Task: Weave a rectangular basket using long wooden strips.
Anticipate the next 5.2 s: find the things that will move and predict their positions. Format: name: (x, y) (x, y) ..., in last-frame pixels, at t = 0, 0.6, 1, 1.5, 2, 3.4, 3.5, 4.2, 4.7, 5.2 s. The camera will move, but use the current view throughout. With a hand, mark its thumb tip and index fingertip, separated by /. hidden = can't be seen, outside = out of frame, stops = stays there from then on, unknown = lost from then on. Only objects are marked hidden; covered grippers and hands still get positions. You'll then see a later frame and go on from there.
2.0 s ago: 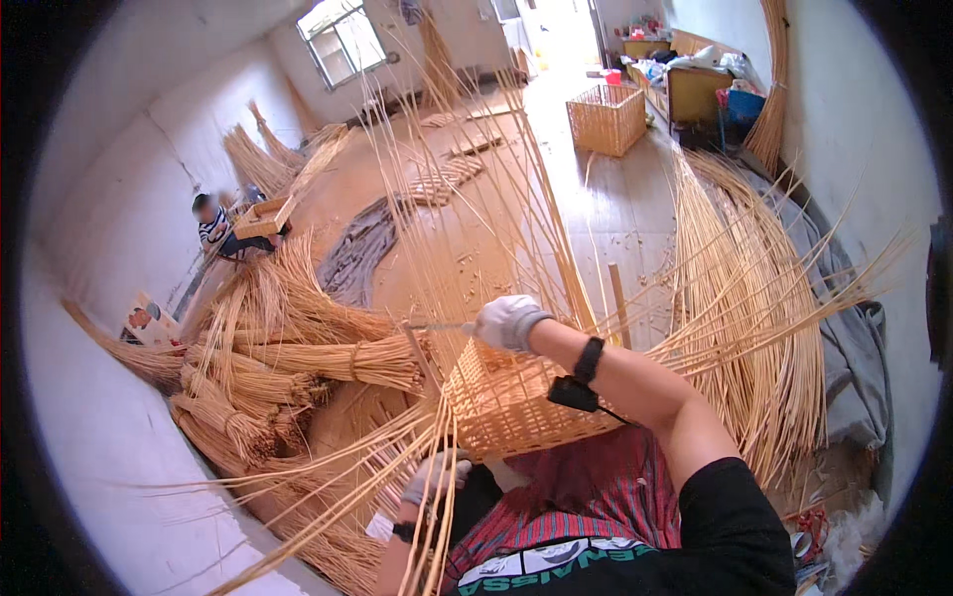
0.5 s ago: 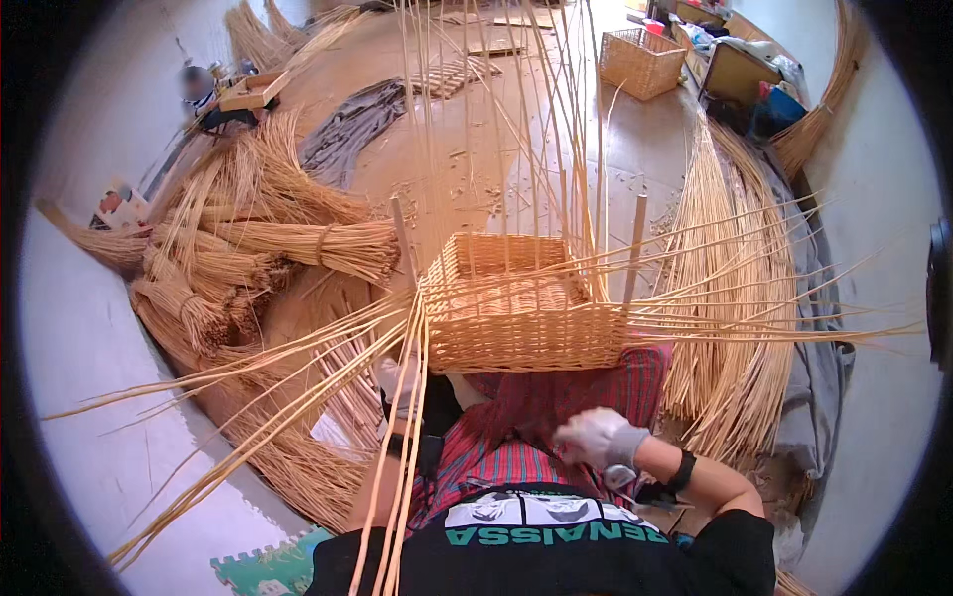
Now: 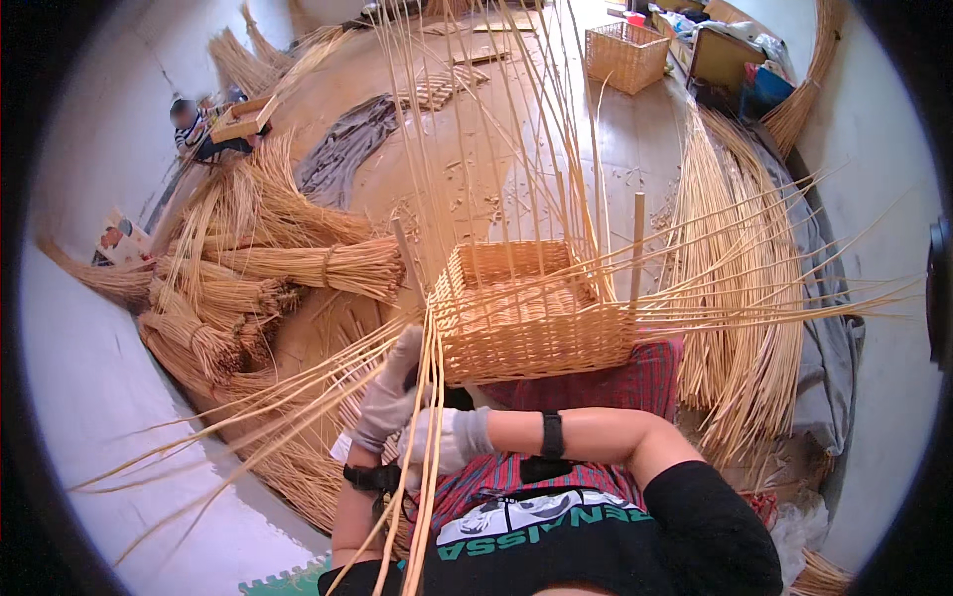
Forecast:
rectangular wicker basket in progress: (527, 313) (519, 309) (522, 313) (521, 318) (503, 307) (478, 337) (468, 342) (544, 318) (511, 322) (530, 321)
long thin willow strip: hidden (486, 325) (490, 319) (329, 352) (340, 284) (306, 297) (299, 281) (203, 255) (225, 322) (334, 311)
left hand: (436, 382)/(418, 335) (376, 322)/(389, 308) (433, 367)/(424, 352) (416, 337)/(407, 332) (387, 317)/(386, 312) (416, 313)/(424, 306) (412, 321)/(414, 311) (431, 315)/(436, 298) (425, 294)/(429, 281) (407, 289)/(420, 295)
right hand: (413, 473)/(410, 464) (564, 282)/(547, 319) (560, 294)/(540, 327) (301, 398)/(289, 388) (373, 296)/(360, 269) (316, 350)/(281, 315) (303, 340)/(288, 306) (228, 312)/(220, 295) (158, 295)/(119, 254) (283, 165)/(231, 137)

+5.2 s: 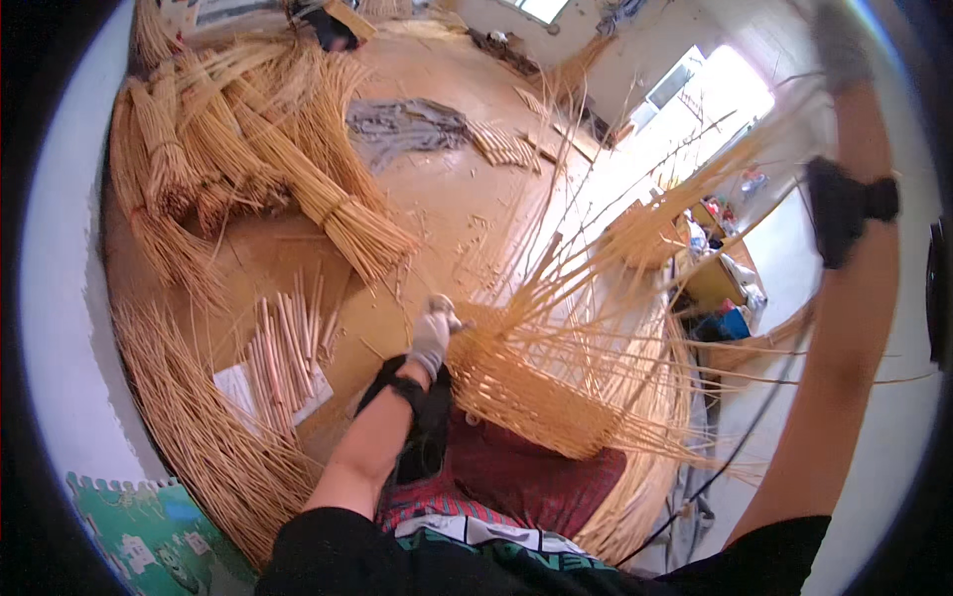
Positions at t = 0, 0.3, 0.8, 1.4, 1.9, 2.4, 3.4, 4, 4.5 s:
rectangular wicker basket in progress: (529, 384) (528, 388) (515, 380) (500, 363) (504, 372) (512, 373) (517, 388) (514, 390) (509, 377)
long thin willow strip: (408, 266) (406, 285) (389, 295) (487, 245) (531, 295) (593, 438) (496, 461) (553, 387) (557, 394)
left hand: (441, 293)/(450, 307) (441, 297)/(449, 300) (472, 329)/(477, 322) (497, 334)/(499, 324) (484, 321)/(471, 322) (489, 362)/(471, 334) (443, 356)/(434, 337) (458, 358)/(444, 327) (455, 359)/(440, 332)
right hand: (627, 183)/(622, 124) (513, 264)/(512, 170) (439, 363)/(448, 292) (469, 200)/(462, 201) (481, 311)/(488, 293) (563, 411)/(562, 396) (489, 435)/(482, 426) (537, 383)/(545, 384) (539, 386)/(545, 388)

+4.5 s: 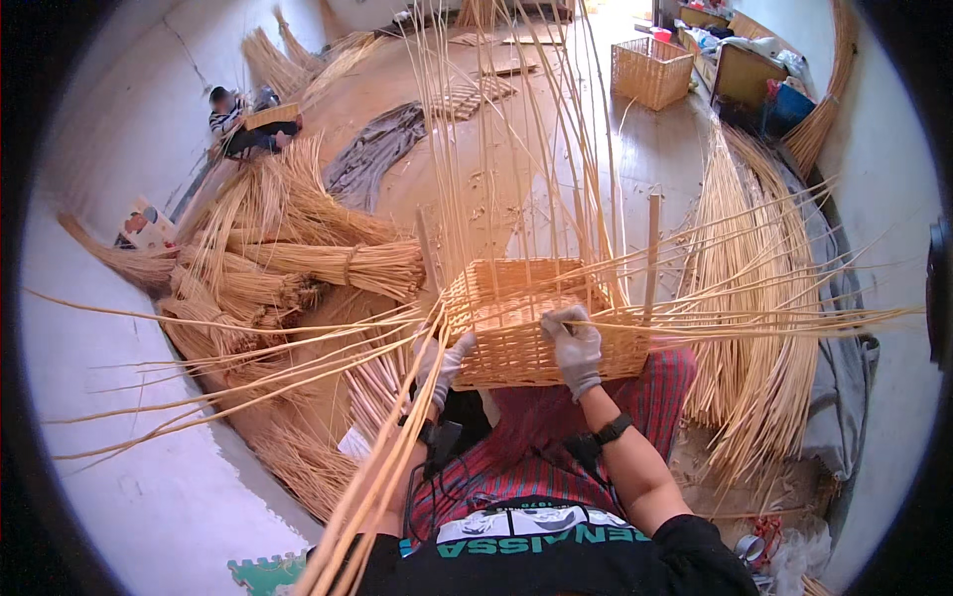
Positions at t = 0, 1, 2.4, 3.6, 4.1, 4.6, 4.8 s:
long thin willow strip: (573, 320) (456, 223) (467, 247) (516, 238) (516, 239) (622, 327) (627, 314)
left hand: (468, 337)/(446, 320) (465, 350)/(456, 360) (470, 342)/(454, 331) (515, 325)/(516, 332) (514, 323)/(511, 339) (531, 320)/(513, 298) (572, 317)/(566, 319)
right hand: (549, 323)/(554, 322) (455, 232)/(458, 225) (475, 266)/(468, 212) (536, 276)/(521, 233) (519, 249)/(496, 205) (631, 327)/(632, 320) (620, 303)/(627, 288)

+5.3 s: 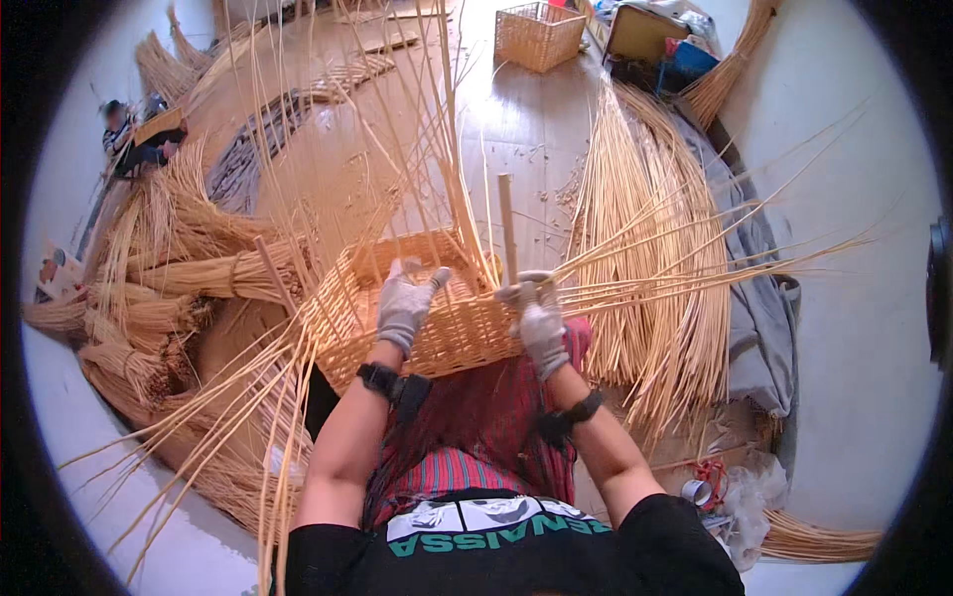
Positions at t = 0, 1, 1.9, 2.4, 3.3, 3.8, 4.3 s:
long thin willow strip: (529, 288) (568, 262) (447, 282) (475, 262) (530, 241) (540, 245) hidden
left hand: (443, 279)/(415, 259) (507, 304)/(504, 252) (430, 259)/(420, 246) (484, 289)/(477, 249) (479, 320)/(476, 265) (471, 310)/(489, 276) (440, 341)/(448, 314)
right hand: (521, 287)/(516, 279) (583, 255)/(588, 250) (483, 287)/(503, 272) (481, 265)/(501, 265) (548, 222)/(556, 218) (547, 214)/(552, 210) (528, 270)/(526, 261)

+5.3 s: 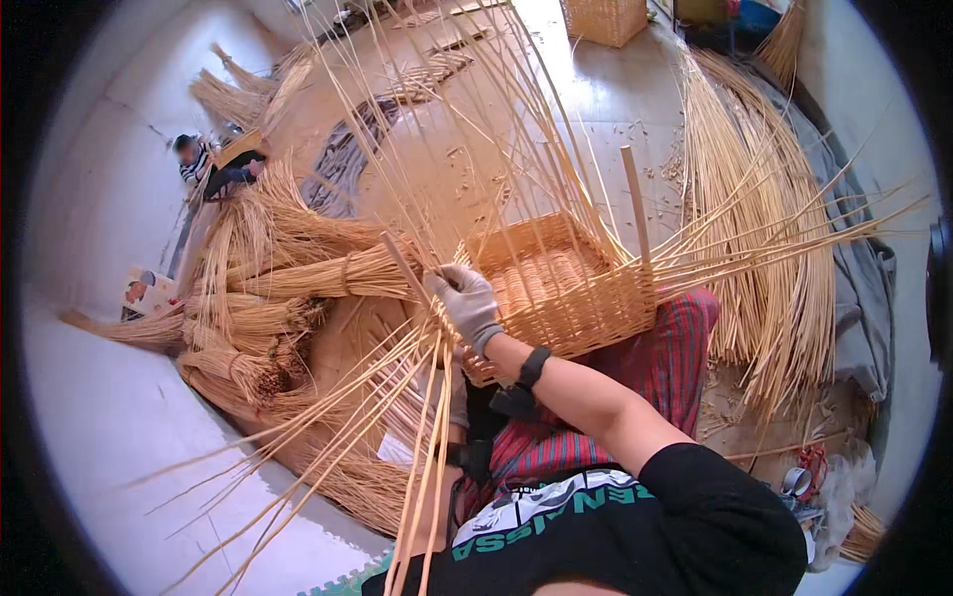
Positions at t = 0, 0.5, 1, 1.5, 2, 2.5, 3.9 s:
long thin willow strip: (432, 261) (508, 249) (447, 252) (541, 310) (555, 300) (583, 285) (680, 253)
left hand: (456, 353)/(450, 357) (543, 365)/(539, 350) (465, 364)/(439, 342) (489, 335)/(481, 304) (490, 307)/(494, 303) (543, 294)/(535, 302) (590, 280)/(579, 278)
right hand: (436, 276)/(439, 257) (483, 275)/(471, 276) (448, 275)/(445, 287) (550, 305)/(546, 305) (568, 288)/(561, 275) (584, 275)/(590, 261) (698, 285)/(684, 278)

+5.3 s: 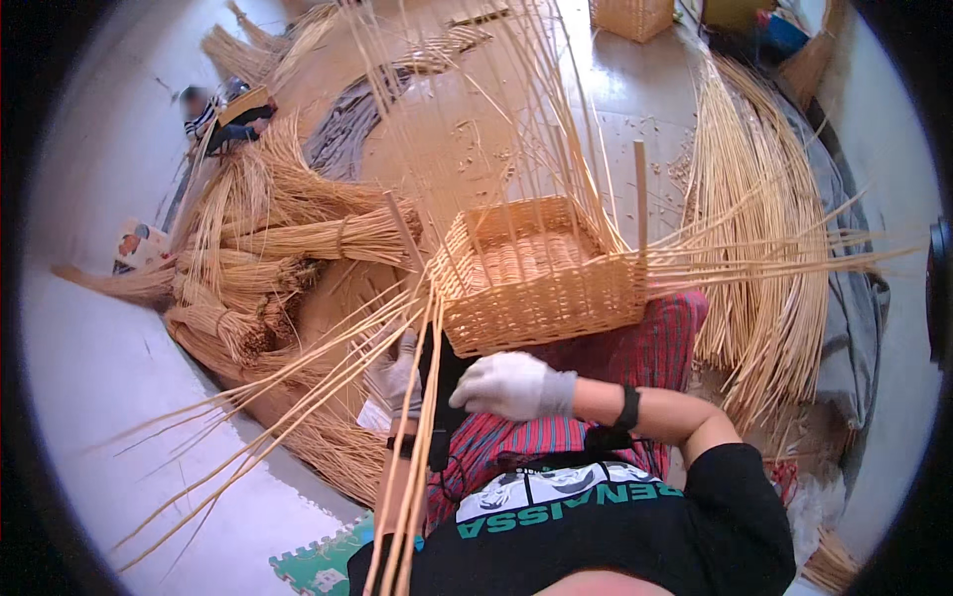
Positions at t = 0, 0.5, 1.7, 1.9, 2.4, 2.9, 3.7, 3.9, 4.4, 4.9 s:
long thin willow strip: hidden (420, 433) (444, 225) (404, 166) (489, 216) (499, 198) (547, 185) (625, 243) (674, 231) (593, 264)
left hand: (396, 341)/(395, 330) (432, 325)/(415, 301) (473, 300)/(453, 291) (467, 301)/(447, 293) (443, 323)/(436, 311) (501, 272)/(507, 285) (566, 261)/(559, 271) (565, 268)/(559, 270) (597, 284)/(620, 245) (578, 259)/(579, 247)
right hand: (474, 408)/(457, 403) (428, 445)/(428, 431) (455, 232)/(449, 217) (428, 203)/(414, 163) (483, 247)/(490, 201) (518, 213)/(506, 176) (562, 214)/(559, 177) (628, 228)/(640, 204) (687, 192)/(702, 168) (624, 236)/(630, 229)

